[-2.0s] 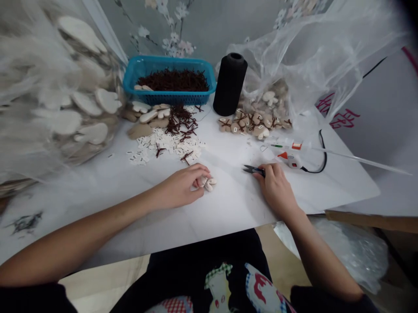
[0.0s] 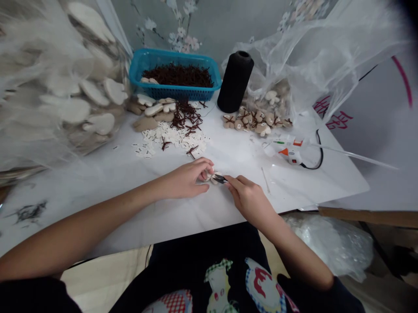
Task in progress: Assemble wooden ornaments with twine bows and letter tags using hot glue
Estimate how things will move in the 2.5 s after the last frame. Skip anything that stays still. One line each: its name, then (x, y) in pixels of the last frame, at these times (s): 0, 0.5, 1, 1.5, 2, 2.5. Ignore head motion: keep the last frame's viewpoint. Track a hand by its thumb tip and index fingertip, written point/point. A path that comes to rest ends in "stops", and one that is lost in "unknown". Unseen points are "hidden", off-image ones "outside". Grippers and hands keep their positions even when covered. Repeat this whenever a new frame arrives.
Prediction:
left hand: (207, 186)/(212, 179) (208, 183)/(213, 172) (213, 172)/(212, 176) stops

